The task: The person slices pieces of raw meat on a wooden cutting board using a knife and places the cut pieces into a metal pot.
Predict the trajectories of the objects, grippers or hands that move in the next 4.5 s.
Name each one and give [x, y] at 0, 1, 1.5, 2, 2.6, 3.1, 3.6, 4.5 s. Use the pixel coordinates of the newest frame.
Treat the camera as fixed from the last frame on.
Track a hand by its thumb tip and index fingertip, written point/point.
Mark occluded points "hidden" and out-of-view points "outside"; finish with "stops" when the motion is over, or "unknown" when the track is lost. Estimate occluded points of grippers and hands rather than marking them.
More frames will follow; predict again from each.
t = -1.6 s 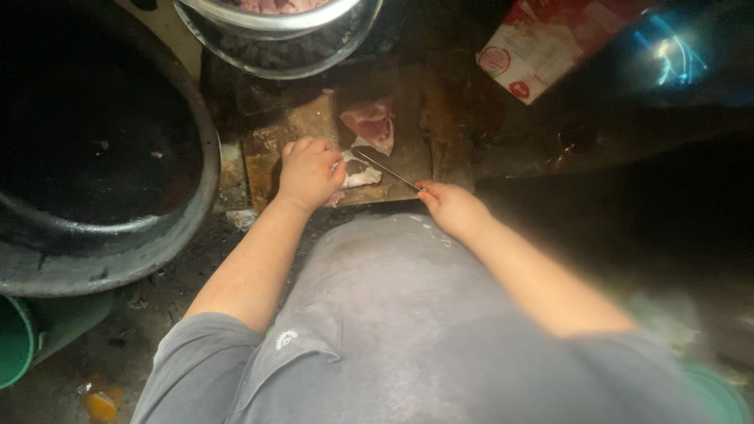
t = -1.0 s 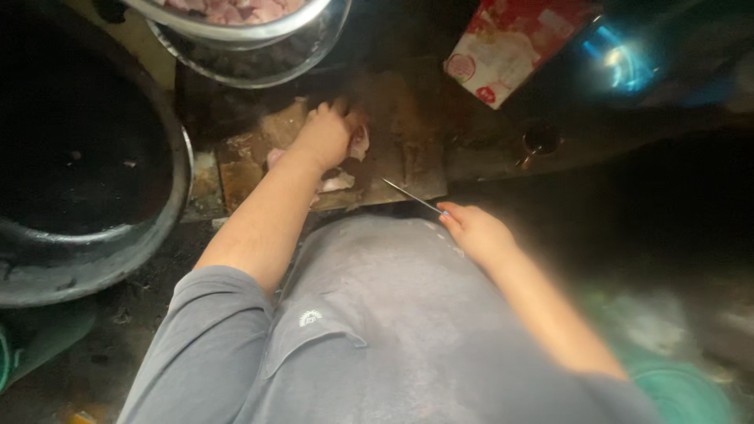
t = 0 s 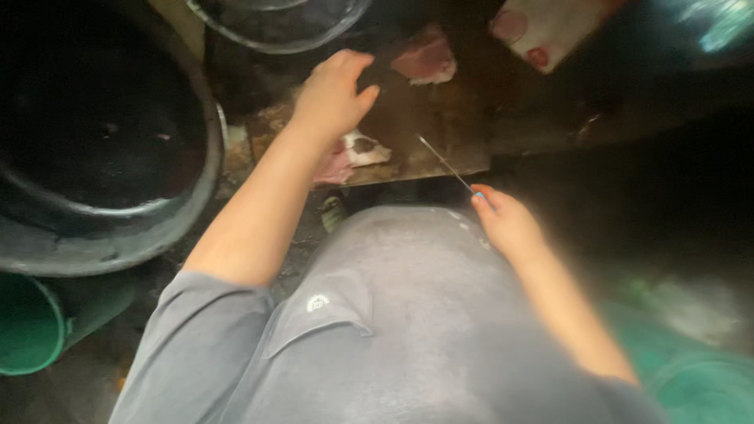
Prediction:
knife with blue handle: [454, 172] [423, 182] [427, 180] [434, 176] [435, 176] [439, 176] [446, 181] [441, 175]
meat piece with white fat: [349, 157] [312, 168] [331, 140] [355, 137] [365, 142] [359, 143] [371, 121] [364, 134]
left hand: [372, 98]/[365, 64] [340, 194]/[344, 181] [321, 144]/[327, 136] [323, 152]/[329, 139] [343, 174]/[345, 148] [335, 162]/[334, 162] [353, 104]/[361, 111] [363, 153]/[362, 156]
right hand: [475, 201]/[475, 189] [445, 207]/[444, 195] [450, 206]/[451, 193] [454, 202]/[455, 190] stops

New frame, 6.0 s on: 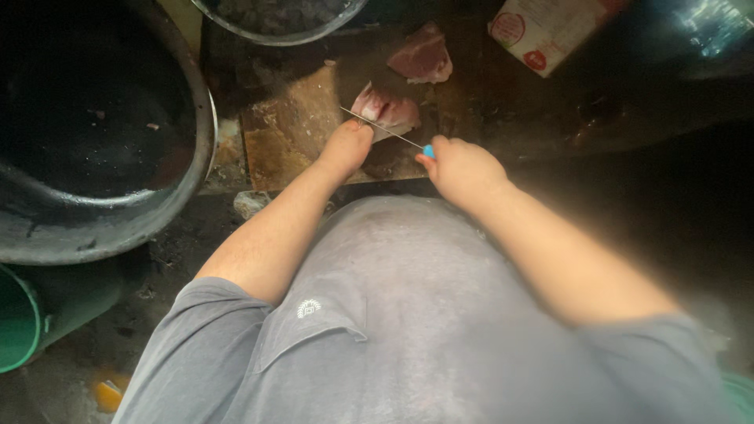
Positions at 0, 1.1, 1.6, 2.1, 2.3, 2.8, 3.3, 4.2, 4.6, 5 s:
knife with blue handle: [395, 134] [460, 165] [465, 177] [469, 184] [472, 186] [464, 170] [418, 134] [418, 144] [468, 174] [439, 150]
meat piece with white fat: [382, 114] [388, 115] [380, 123] [400, 107] [400, 104] [402, 105] [398, 110] [392, 118] [385, 116] [393, 110]
left hand: [365, 131]/[367, 140] [357, 124]/[365, 126] [365, 141]/[350, 113] [385, 102]/[372, 98] [397, 120]/[383, 102] [405, 122]/[393, 123] [392, 126]/[388, 126] [366, 129]/[364, 131] [361, 139]/[363, 135] [389, 121]/[361, 112]
right hand: [419, 157]/[441, 158] [478, 187]/[498, 191] [475, 200]/[494, 210] [481, 210]/[499, 218] [484, 213]/[502, 221] [475, 201]/[489, 201] [433, 161]/[451, 166] [444, 165]/[453, 161] [480, 200]/[499, 206] [451, 180]/[471, 189]

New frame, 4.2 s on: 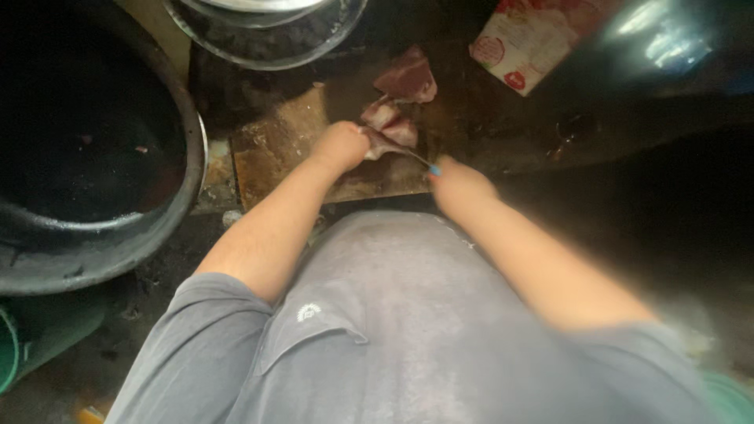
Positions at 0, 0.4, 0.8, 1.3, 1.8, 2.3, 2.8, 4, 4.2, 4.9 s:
knife with blue handle: [411, 154] [461, 183] [432, 160] [406, 153] [398, 157] [435, 179] [462, 192] [412, 150] [397, 135] [421, 163]
meat piece with white fat: [386, 130] [379, 128] [388, 121] [389, 137] [373, 164] [346, 134] [315, 144] stops
rounded pink meat chunk: hidden hidden hidden hidden hidden [407, 131] [405, 137] [398, 119] stops
left hand: [361, 141]/[359, 143] [356, 150]/[358, 146] [383, 133]/[357, 125] [371, 149]/[366, 154] [363, 160]/[351, 157] [347, 145]/[344, 113] [384, 146]/[399, 120] [380, 162]/[377, 138] [385, 164]/[383, 141] [371, 163]/[371, 140]
right hand: [437, 175]/[445, 171] [472, 208]/[491, 214] [444, 188]/[463, 197] [426, 178]/[445, 183] [414, 173]/[429, 172] [453, 203]/[469, 206] [476, 218]/[493, 225] [424, 176]/[440, 183] [411, 165]/[423, 167] [441, 193]/[459, 194]

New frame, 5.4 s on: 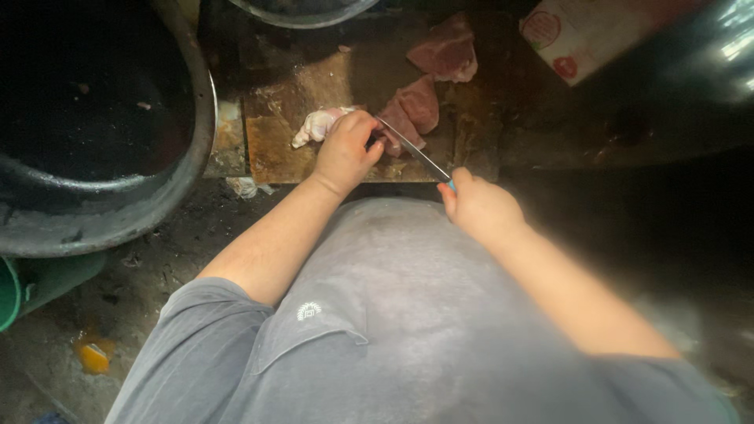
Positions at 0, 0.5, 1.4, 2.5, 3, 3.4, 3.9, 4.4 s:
knife with blue handle: [419, 155] [400, 134] [372, 113] [458, 188] [462, 188] stops
red meat slice with pale streak: [401, 124] [403, 120] [403, 120] [403, 120] [403, 120] [391, 109] [404, 81] [394, 76]
small dark red meat slice: hidden hidden [396, 145] [434, 143] [372, 58] [386, 55] stops
left hand: [383, 143]/[378, 127] [382, 143]/[378, 125] [376, 151]/[379, 134] [412, 142]/[421, 122] [353, 63]/[354, 36] [384, 118]/[380, 78] [387, 102]/[389, 66] [410, 121]/[425, 113]
right hand: [444, 187]/[464, 189] [423, 166]/[438, 164] [409, 150]/[411, 134] [471, 215]/[487, 216] [475, 216]/[492, 219] [474, 215]/[491, 218] [476, 215]/[492, 213] [477, 216]/[491, 209]

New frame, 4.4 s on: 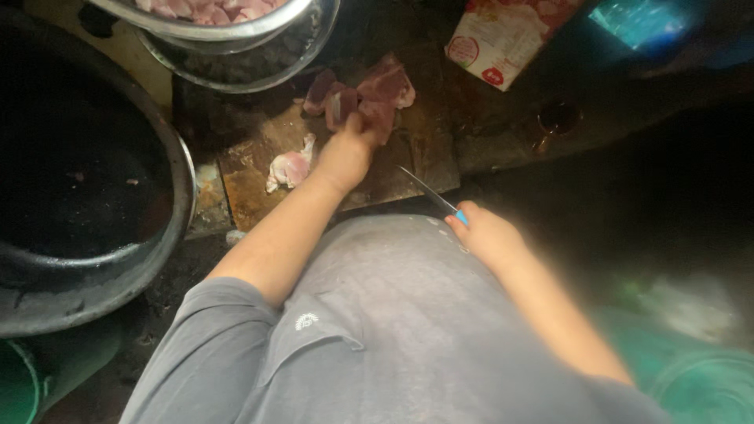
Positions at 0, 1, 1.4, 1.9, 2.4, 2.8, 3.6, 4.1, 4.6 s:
knife with blue handle: [435, 197] [423, 184] stops
meat piece with white fat: [291, 166] [300, 165] [304, 166] [282, 152] [295, 148] [281, 134] [324, 132] [349, 165] [353, 163]
left hand: [367, 146]/[380, 136] [294, 168]/[297, 154] [292, 174]/[298, 162] [285, 155]/[276, 146] [294, 156]/[293, 145] [294, 144]/[284, 134] [331, 141]/[328, 136] [353, 190]/[352, 177] [359, 178]/[353, 175]
right hand: [448, 219]/[462, 211] [443, 211]/[450, 197] stops

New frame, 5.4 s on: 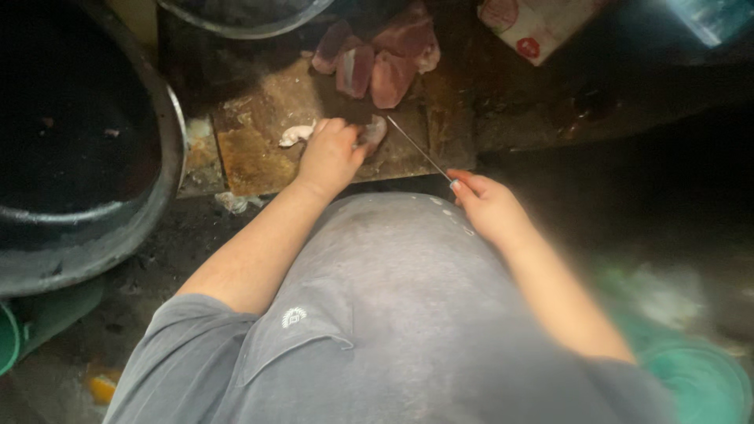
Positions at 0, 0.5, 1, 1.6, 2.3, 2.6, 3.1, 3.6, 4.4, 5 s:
knife with blue handle: [426, 155] [398, 155] [398, 145] [411, 152] [417, 120] [401, 124] [395, 153] [407, 153] [350, 132] [404, 164]
meat piece with white fat: [365, 134] [363, 135] [362, 134] [364, 140] [361, 144] [364, 145] [361, 142] [355, 140] [351, 144] [333, 143]
left hand: [368, 146]/[359, 135] [369, 149]/[362, 143] [366, 147]/[359, 138] [360, 147]/[353, 141] [360, 146]/[353, 140] [357, 151]/[353, 141] [361, 147]/[354, 145] [353, 143]/[348, 137] [352, 149]/[349, 146] [333, 140]/[333, 119]
right hand: [453, 186]/[451, 173] [425, 180]/[425, 168] [426, 167]/[423, 158] [439, 177]/[439, 167] [462, 158]/[451, 146] [439, 158]/[434, 146] [421, 171]/[421, 163] [437, 174]/[439, 166] [382, 155]/[384, 157] [437, 185]/[439, 179]

